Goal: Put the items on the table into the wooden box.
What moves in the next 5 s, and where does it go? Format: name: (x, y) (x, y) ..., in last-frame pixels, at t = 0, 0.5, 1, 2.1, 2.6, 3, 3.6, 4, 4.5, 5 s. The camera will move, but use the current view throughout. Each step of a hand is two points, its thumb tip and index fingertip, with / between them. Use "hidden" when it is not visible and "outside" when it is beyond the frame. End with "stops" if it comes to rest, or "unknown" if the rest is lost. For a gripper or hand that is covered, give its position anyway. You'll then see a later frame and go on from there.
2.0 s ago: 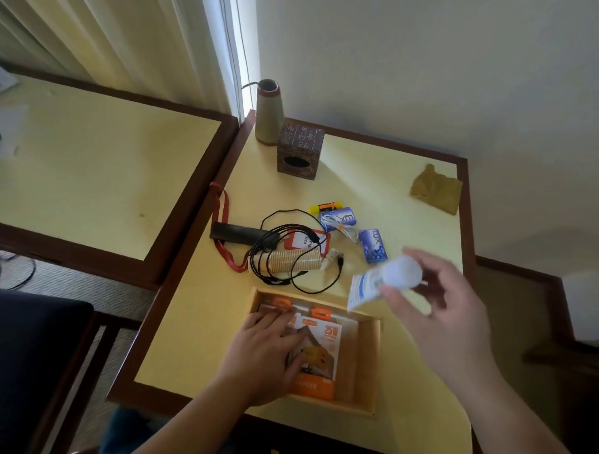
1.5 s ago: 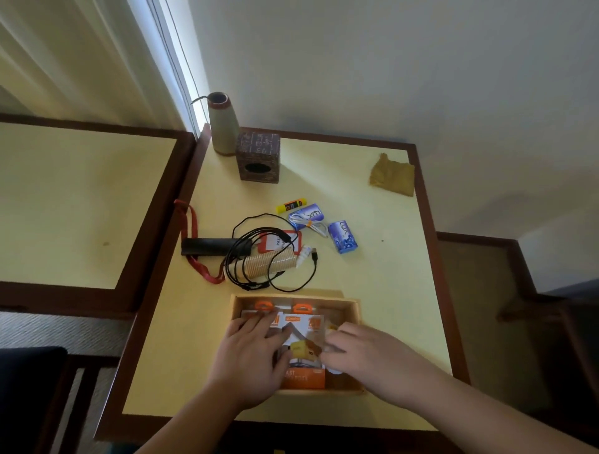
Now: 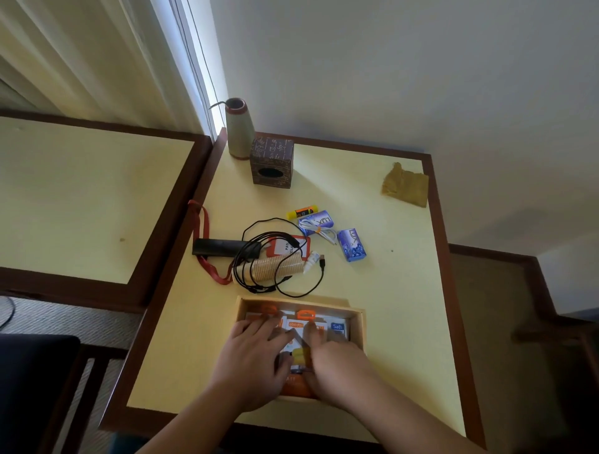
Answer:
white cream tube: (337, 331) (332, 353) stops
small white bottle: (312, 262) (314, 256) (326, 258) (325, 325) stops
yellow glue stick: (302, 212) (302, 212) (302, 212) (302, 212) (302, 212) (302, 212) (302, 212) (284, 209) (341, 341) (324, 374)
left hand: (293, 355)/(293, 334) (297, 356)/(296, 329) (297, 353)/(297, 328) (299, 354)/(297, 330) (297, 354)/(299, 324) (297, 354)/(297, 326) (294, 348)/(298, 322) (292, 353)/(295, 330) (291, 357)/(292, 337) (288, 361)/(289, 343)
right hand: (304, 364)/(310, 321) (315, 254)/(323, 256) (326, 261)/(330, 253) (327, 300)/(321, 303) (324, 332)/(327, 315) (329, 313)/(340, 323) (298, 211)/(287, 202) (284, 211)/(283, 208) (344, 366)/(339, 345) (322, 385)/(319, 383)

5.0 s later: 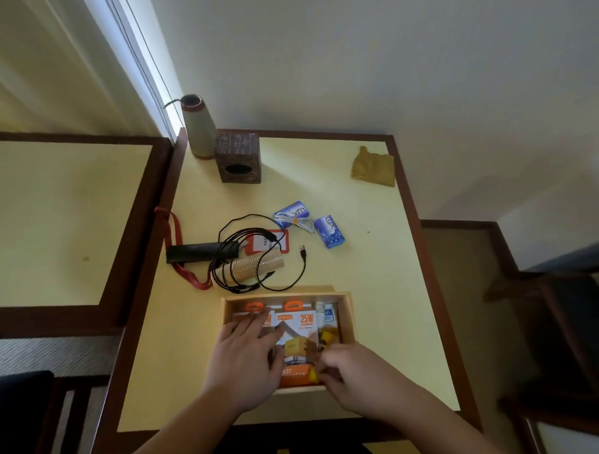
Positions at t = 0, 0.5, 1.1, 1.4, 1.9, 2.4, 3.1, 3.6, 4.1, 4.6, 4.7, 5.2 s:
yellow glue stick: (318, 360) (295, 348) (325, 366) (324, 358) stops
blue Lux soap bar: (328, 231) (328, 231) (328, 231) (328, 231) (329, 228) (330, 328) (332, 317) stops
blue Lux soap bar: (291, 214) (291, 214) (291, 214) (291, 214) (291, 214) (291, 214) (291, 214) (291, 214) (291, 214) (298, 206) (315, 201) (334, 327)
left hand: (282, 354)/(280, 336) (283, 347)/(282, 327) (282, 345)/(284, 322) (285, 342)/(284, 316) (284, 345)/(283, 319) (285, 357)/(281, 338) (283, 348)/(282, 328) (282, 341)/(282, 316) (285, 343)/(284, 315) (285, 352)/(282, 329) (284, 351)/(282, 328) (284, 347)/(282, 328)
right hand: (318, 371)/(315, 370) (288, 332)/(311, 308) (315, 347)/(324, 337) (340, 253)/(342, 257) (325, 239)/(333, 223) (315, 340)/(325, 303) (344, 369)/(343, 346) (352, 360)/(352, 349) (302, 225)/(298, 228) (304, 211)/(306, 204) (317, 210)/(328, 202) (336, 343)/(339, 317)

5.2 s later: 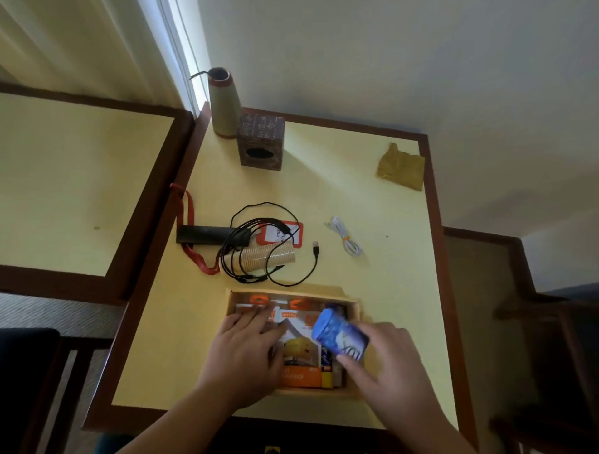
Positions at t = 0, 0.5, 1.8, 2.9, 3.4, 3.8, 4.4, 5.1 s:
blue Lux soap bar: (340, 335) (324, 371) stops
bundled white cable: (345, 237) (345, 237) (345, 237) (351, 312) (338, 334) (339, 334) (341, 336) (342, 352)
stack of small plastic cups: (265, 256) (265, 256) (265, 256) (265, 256) (265, 256) (265, 256) (272, 256) (295, 262)
left hand: (285, 348)/(285, 327) (283, 349)/(284, 326) (289, 342)/(290, 315) (286, 343)/(287, 319) (284, 347)/(287, 322) (276, 333)/(281, 323) (264, 265)/(258, 247) (290, 279)/(290, 247)
right hand: (340, 354)/(346, 325) (330, 367)/(324, 345) (318, 369)/(317, 346) (344, 309)/(353, 323) (335, 340)/(346, 341) (334, 340)/(341, 341) (340, 339)/(350, 356) (291, 258)/(315, 226)

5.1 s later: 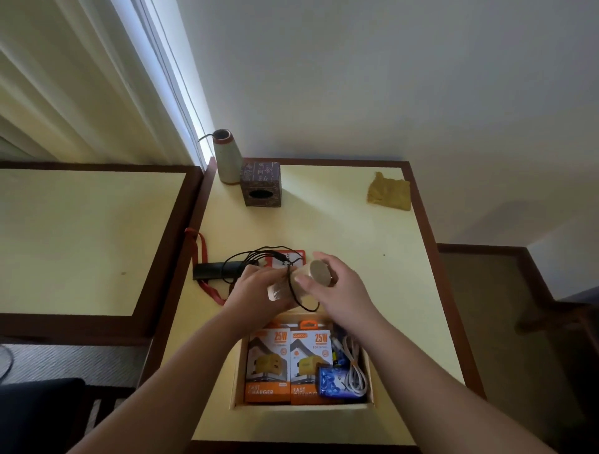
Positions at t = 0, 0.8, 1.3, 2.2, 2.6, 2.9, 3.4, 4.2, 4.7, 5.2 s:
stack of small plastic cups: (299, 280) (291, 345) (295, 343) (297, 343) (296, 344) (298, 343) (292, 346) stops
red badge holder with lanyard: (287, 258) (287, 258) (287, 258) (288, 268) (292, 268) (330, 236) (366, 138) (483, 145) (475, 208) (410, 207)
coiled black USB cable: (262, 260) (262, 260) (262, 260) (262, 260) (262, 260) (262, 260) (316, 283) (281, 246) (393, 250) (345, 259)
left hand: (297, 298)/(295, 269) (288, 359)/(285, 328) (280, 348)/(281, 318) (280, 354)/(284, 326) (280, 355)/(283, 324) (287, 353)/(287, 325) (332, 251)/(300, 213) (325, 85)/(334, 127) (375, 39)/(394, 76) outside/(450, 38)
right hand: (295, 275)/(314, 248) (308, 338)/(314, 322) (314, 261)/(310, 254) (301, 275)/(308, 261) (307, 270)/(311, 257) (345, 220)/(339, 216) (402, 98)/(392, 96) (555, 128)/(555, 121) (473, 191)/(443, 188) (379, 246)/(375, 203)

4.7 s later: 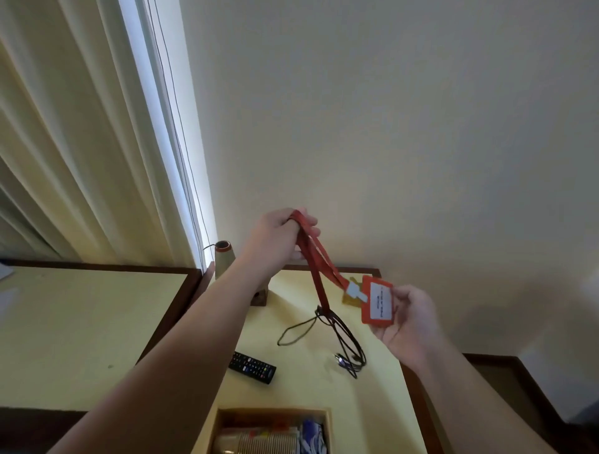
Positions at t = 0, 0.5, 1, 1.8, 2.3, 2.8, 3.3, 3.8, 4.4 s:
red badge holder with lanyard: (378, 301) (324, 297) (305, 256) (222, 363) (232, 373) (240, 382) (246, 384) (245, 381) (245, 379)
coiled black USB cable: (335, 335) (295, 338) (293, 337) (304, 298) (290, 297) (303, 308) (298, 315) (304, 307) (288, 329)
left hand: (302, 209)/(316, 224) (333, 191)/(336, 211) (252, 166)/(256, 186) (287, 266)/(294, 269) (276, 262)/(280, 260) (286, 269)/(297, 263) (264, 285)/(272, 285) (273, 281)/(279, 281) (276, 276)/(280, 277)
right hand: (386, 291)/(370, 289) (311, 325)/(323, 299) (298, 295)/(289, 301) (317, 252)/(304, 255) (347, 260)/(337, 262) (292, 280)/(305, 276) (322, 293)/(312, 294) (321, 307)/(309, 296) (303, 285)/(294, 281)

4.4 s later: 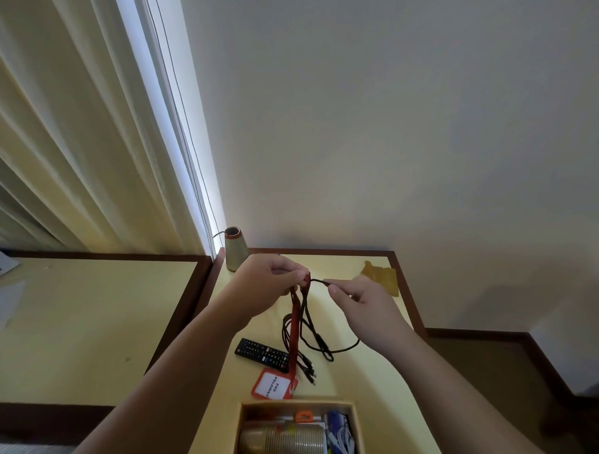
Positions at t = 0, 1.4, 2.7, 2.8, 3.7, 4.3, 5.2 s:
red badge holder with lanyard: (274, 385) (285, 377) (395, 376) (380, 378) (327, 376) (329, 375) (322, 381)
coiled black USB cable: (314, 328) (332, 302) (305, 303) (312, 305) (325, 328) (323, 345) (309, 337)
left hand: (301, 273)/(306, 274) (331, 286)/(330, 288) (280, 291)/(286, 292) (284, 303)/(299, 282) (295, 280)/(303, 273) (336, 282)/(357, 295) (324, 280)/(332, 273)
right hand: (332, 282)/(321, 277) (348, 266)/(335, 274) (380, 259)/(375, 268) (373, 258)/(368, 266) (368, 256)/(361, 261) (347, 251)/(341, 258) (345, 259)/(348, 265)

